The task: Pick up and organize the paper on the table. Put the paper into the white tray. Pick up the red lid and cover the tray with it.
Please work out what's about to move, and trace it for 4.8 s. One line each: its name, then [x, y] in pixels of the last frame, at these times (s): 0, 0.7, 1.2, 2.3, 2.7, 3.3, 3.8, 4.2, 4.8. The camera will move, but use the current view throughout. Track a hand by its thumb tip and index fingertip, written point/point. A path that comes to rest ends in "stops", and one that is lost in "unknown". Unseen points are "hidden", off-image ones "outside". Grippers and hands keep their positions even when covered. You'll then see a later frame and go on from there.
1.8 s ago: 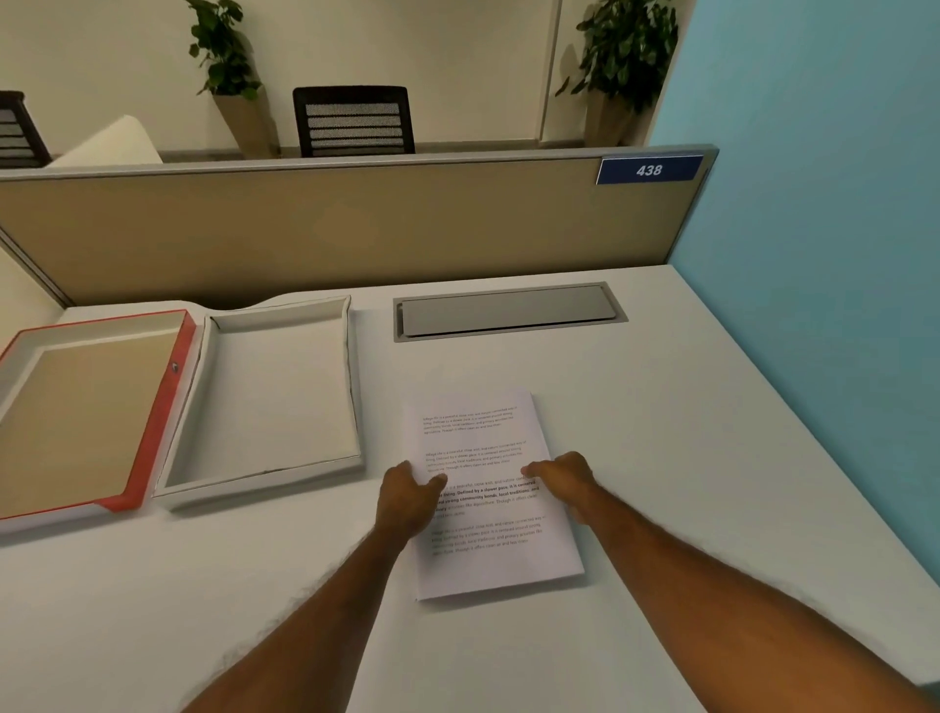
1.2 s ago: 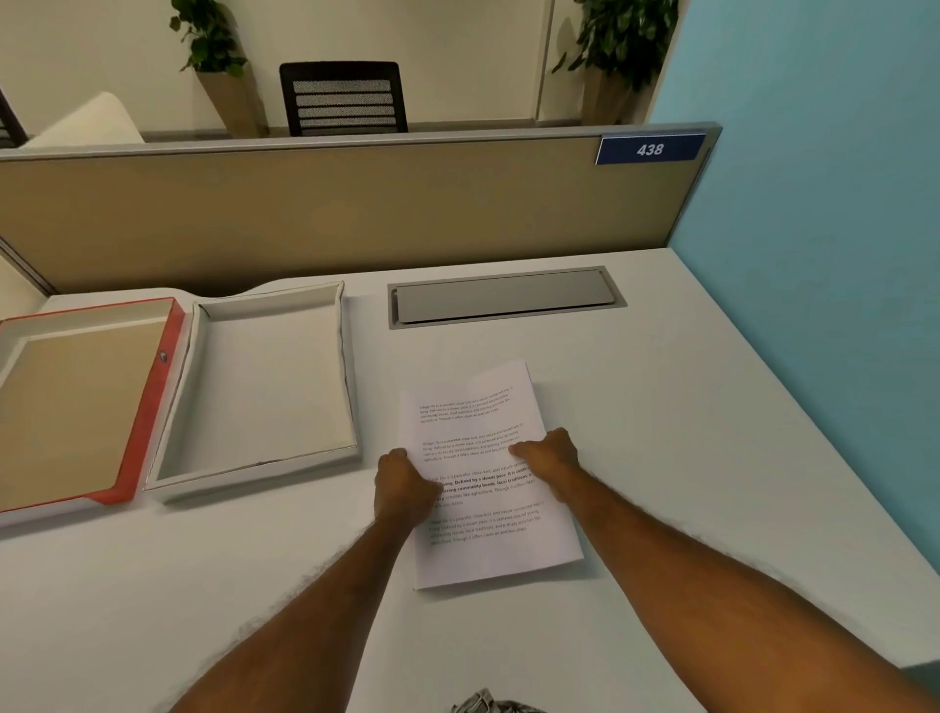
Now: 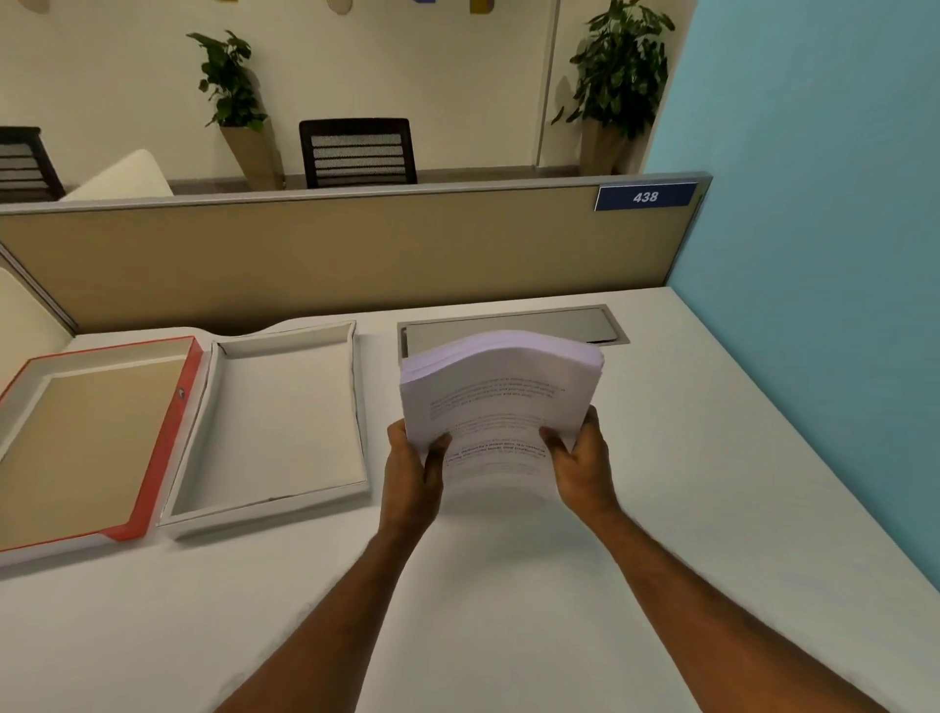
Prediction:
stack of printed white paper: [499, 419] [495, 418] [491, 407] [282, 398] [228, 397] [227, 395] [180, 401] [146, 437] [146, 437]
left hand: [445, 433]/[426, 421] [395, 343]/[425, 342] [435, 449]/[427, 430] [262, 408]/[252, 420] [222, 410]/[214, 422] [238, 431]/[229, 428] [226, 432]/[194, 409] [89, 496]/[34, 481] [33, 525]/outside
right hand: [541, 428]/[559, 405] [582, 334]/[560, 350] [536, 453]/[543, 435] [364, 401]/[375, 406] [311, 393]/[330, 399] [304, 423]/[325, 412] [270, 421]/[295, 398] [150, 483]/[181, 433] [111, 519]/[127, 518]

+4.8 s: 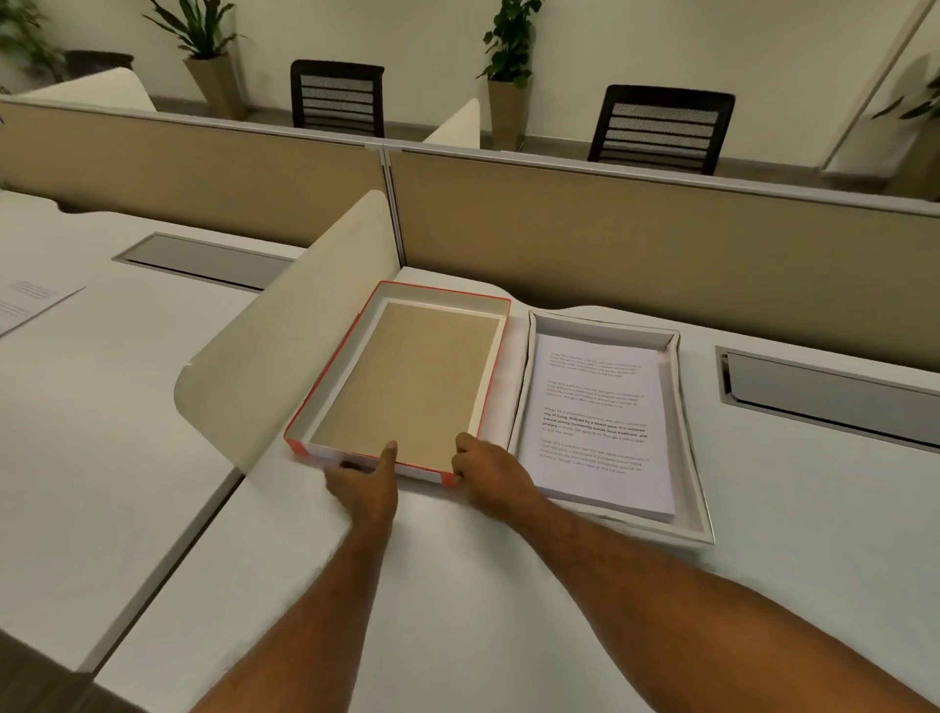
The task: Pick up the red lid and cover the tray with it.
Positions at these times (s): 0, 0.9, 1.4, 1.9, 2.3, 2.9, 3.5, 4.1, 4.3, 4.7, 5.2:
red box lid: [410, 381] [465, 311] [534, 350] [561, 363] [601, 368] [595, 411] [591, 422] [591, 417] [589, 417] [586, 421] [578, 431]
left hand: [397, 447]/[356, 459] [447, 428]/[410, 383] [480, 453]/[453, 386] [468, 394]/[491, 392] [527, 375]/[529, 375] [522, 465]/[504, 433] [526, 486]/[505, 445] [553, 481]/[522, 430] [561, 489]/[537, 441] [566, 456]/[546, 415] [580, 398]/[563, 361]
right hand: [460, 472]/[467, 474] [544, 218]/[536, 245] [613, 304]/[609, 304] [671, 375]/[665, 369] [716, 411]/[705, 407] [677, 494]/[696, 460] [672, 513]/[704, 484] [682, 515]/[704, 471] [674, 527]/[688, 480] [667, 480]/[678, 449] [656, 411]/[679, 377]

